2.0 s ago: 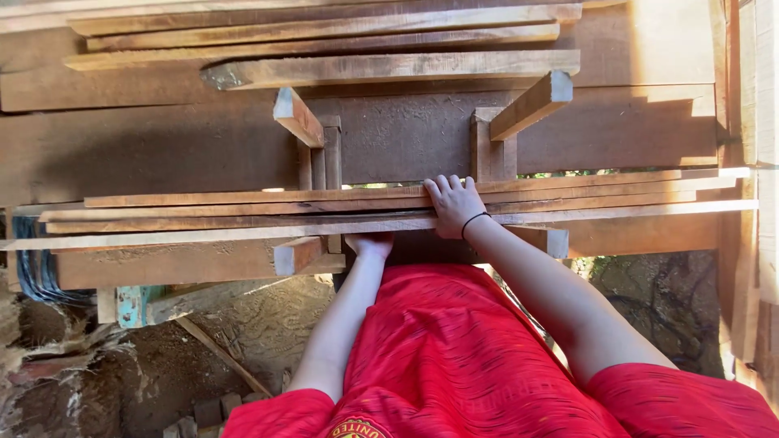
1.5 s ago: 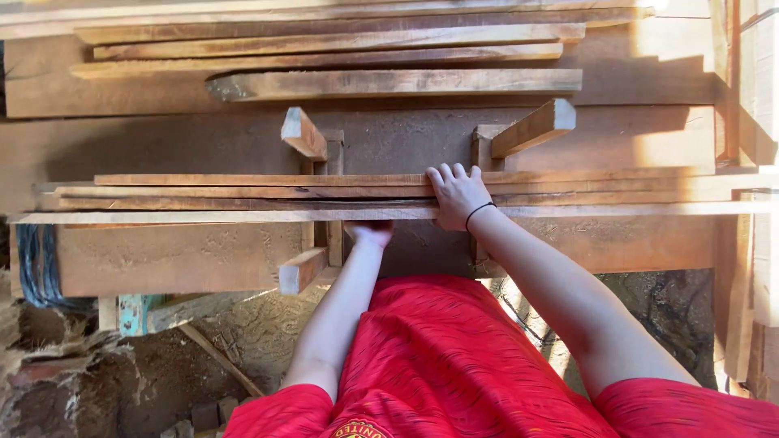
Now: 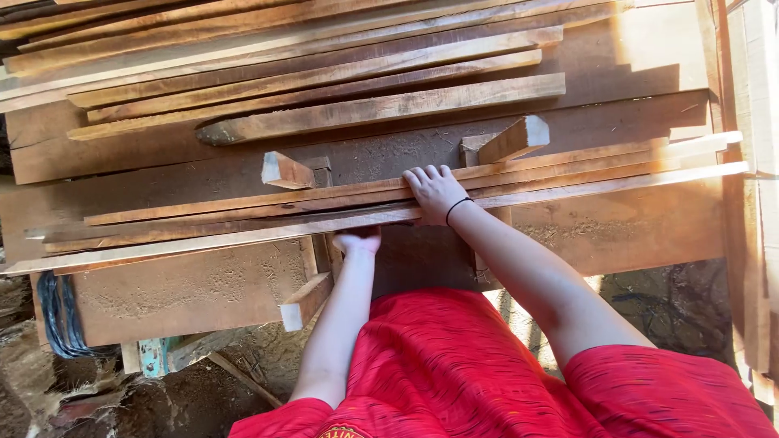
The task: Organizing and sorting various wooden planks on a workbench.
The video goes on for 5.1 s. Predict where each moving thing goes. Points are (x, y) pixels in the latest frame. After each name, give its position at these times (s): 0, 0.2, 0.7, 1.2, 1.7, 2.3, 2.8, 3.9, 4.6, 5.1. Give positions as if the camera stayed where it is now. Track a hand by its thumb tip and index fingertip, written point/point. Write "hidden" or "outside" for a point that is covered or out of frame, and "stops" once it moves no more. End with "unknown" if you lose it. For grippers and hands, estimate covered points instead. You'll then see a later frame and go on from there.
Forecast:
long pale wooden plank: (380, 217) (390, 215) (394, 216) (394, 211) (392, 220) (402, 248) (391, 247) (378, 251) (382, 259) (382, 259)
straight light-brown wooden plank: (377, 186) (382, 183) (372, 202) stops
left hand: (345, 221)/(362, 213) (344, 222)/(361, 213) (375, 229)/(369, 211) (368, 220)/(370, 201) (370, 225)/(372, 216) (370, 258)/(369, 245) (376, 249)/(367, 245) (366, 261)/(361, 248) (378, 252)/(352, 221) (372, 250)/(356, 227)
right hand: (420, 225)/(409, 172) (415, 230)/(405, 170) (409, 225)/(404, 170) (428, 217)/(421, 202) (430, 224)/(429, 212) (433, 254)/(439, 240) (423, 249)/(428, 236) (428, 261)/(432, 240) (416, 245)/(429, 210) (416, 246)/(430, 227)

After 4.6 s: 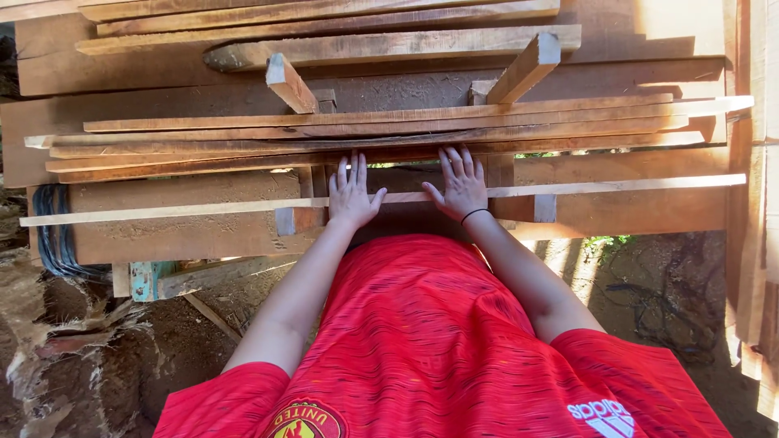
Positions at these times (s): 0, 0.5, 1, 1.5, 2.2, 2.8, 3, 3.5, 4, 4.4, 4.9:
reddish-brown wooden plank: (382, 156) (383, 170) (382, 187) stops
dark bark-edged wooden plank: (371, 142) (371, 142) (371, 142) (371, 142) (371, 142) (371, 142) (374, 159) (375, 164) (378, 173) (376, 183) (378, 177)
left hand: (384, 190)/(361, 157) (379, 192)/(364, 167) (377, 191)/(361, 178) (373, 191)/(363, 179) (376, 194)/(361, 187) (372, 178)/(354, 145) (362, 174)/(356, 148) (372, 179)/(354, 157) (374, 177)/(353, 168) (369, 178)/(356, 168) (372, 172)/(358, 165)
right hand: (424, 185)/(441, 150) (424, 186)/(439, 168) (423, 191)/(441, 177) (425, 197)/(435, 176) (422, 202)/(436, 181) (426, 174)/(444, 140) (436, 174)/(441, 145) (432, 171)/(443, 151) (425, 176)/(443, 161) (429, 182)/(438, 165) (427, 170)/(442, 162)

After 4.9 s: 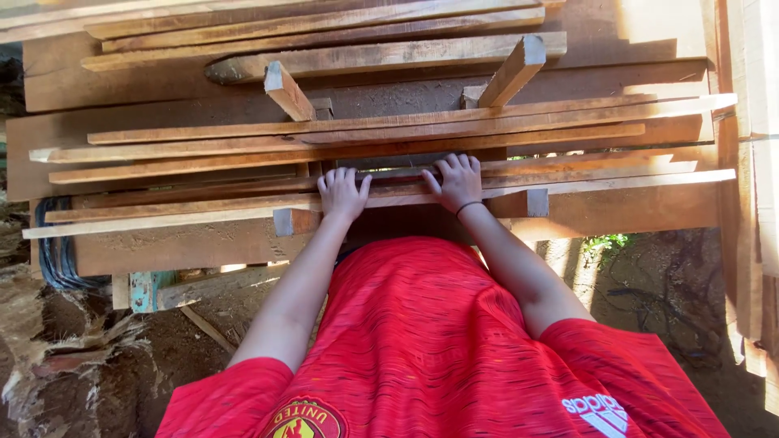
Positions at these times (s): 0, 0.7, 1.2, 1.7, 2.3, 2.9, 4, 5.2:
orange wooden slat: (351, 151) (351, 151) (351, 151) (351, 151) (343, 146) (356, 156) (352, 163) (379, 159)
left hand: (369, 177)/(355, 172) (365, 186)/(359, 178) (383, 211)/(362, 179) (380, 191)/(359, 172) (365, 176)/(348, 152) (369, 173)/(348, 152) (368, 166)/(355, 159) (391, 166)/(375, 157)
right hand: (422, 173)/(436, 165) (429, 180)/(430, 168) (417, 203)/(433, 173) (423, 183)/(433, 161) (416, 172)/(433, 139) (423, 163)/(437, 144) stops

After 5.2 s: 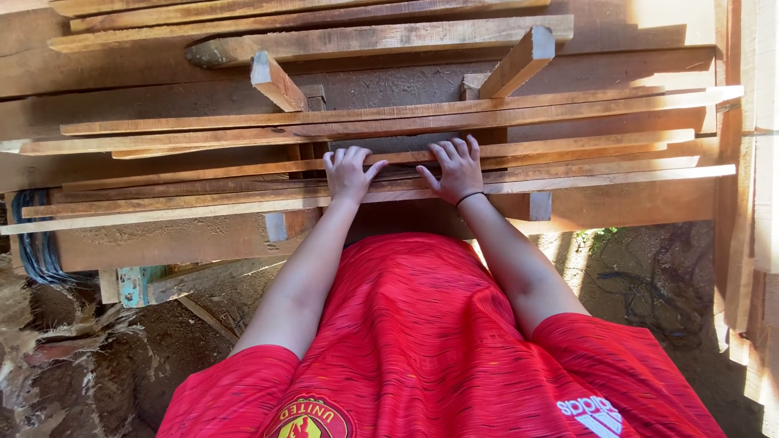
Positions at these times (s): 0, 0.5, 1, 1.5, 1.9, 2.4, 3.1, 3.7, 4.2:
left hand: (386, 163)/(370, 153) (369, 167)/(359, 153) (372, 160)/(356, 157) (372, 172)/(355, 154) (369, 151)/(353, 152) (366, 158)/(352, 152) (367, 164)/(351, 148) (362, 167)/(346, 162) (379, 202)/(348, 157)
right hand: (419, 168)/(429, 145) (422, 160)/(427, 146) (420, 160)/(431, 147) (416, 169)/(430, 150) (416, 158)/(429, 144) (415, 159)/(430, 140) (415, 164)/(427, 140) (415, 164)/(426, 153) (405, 205)/(416, 154)

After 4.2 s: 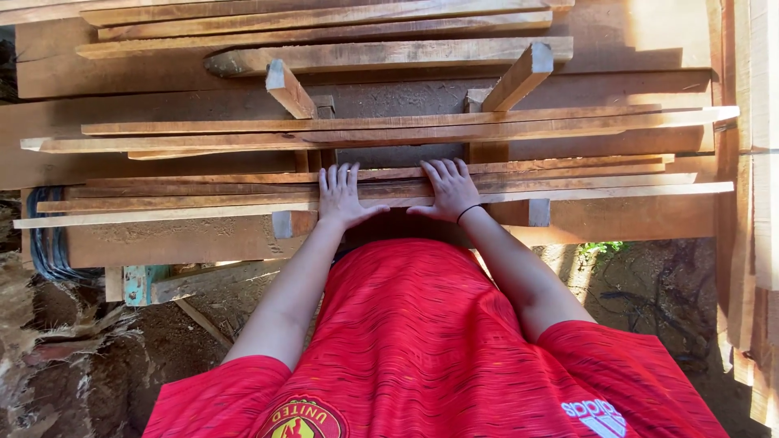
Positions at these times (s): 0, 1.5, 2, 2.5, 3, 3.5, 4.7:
long tan wooden plank: (387, 136) (408, 189) (403, 196) (394, 199) (404, 196) (408, 190) (399, 196)
left hand: (386, 209)/(356, 165) (369, 200)/(370, 183) (369, 208)/(371, 192) (366, 212)/(370, 196) (365, 207)/(369, 191) (371, 206)/(371, 183) (372, 208)/(372, 197)
right hand: (411, 212)/(422, 162) (454, 199)/(454, 178) (445, 206)/(446, 187) (442, 208)/(441, 193) (446, 203)/(444, 188) (423, 202)/(437, 182) (434, 207)/(436, 193)

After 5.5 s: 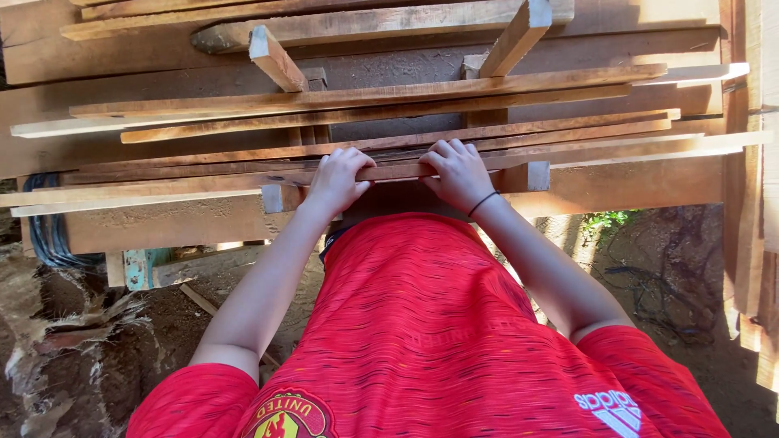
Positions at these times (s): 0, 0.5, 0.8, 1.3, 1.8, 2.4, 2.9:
orange wooden slat: (382, 142) (382, 142) (382, 142) (382, 142) (382, 142) (382, 142) (362, 140)
long tan wooden plank: (387, 173) (386, 173) (388, 172) (392, 173) (392, 171) (386, 172) (369, 168)
left hand: (366, 183)/(370, 167) (370, 188)/(368, 166) (371, 188)/(368, 166) (375, 185)/(373, 165) (379, 183)/(375, 164) (381, 187)/(380, 156) (347, 136)/(340, 139)
right hand: (426, 182)/(425, 162) (424, 185)/(423, 162) (418, 182)/(424, 161) (418, 172)/(424, 158) (418, 168)/(420, 153) (410, 172)/(419, 152) (399, 120)/(409, 112)

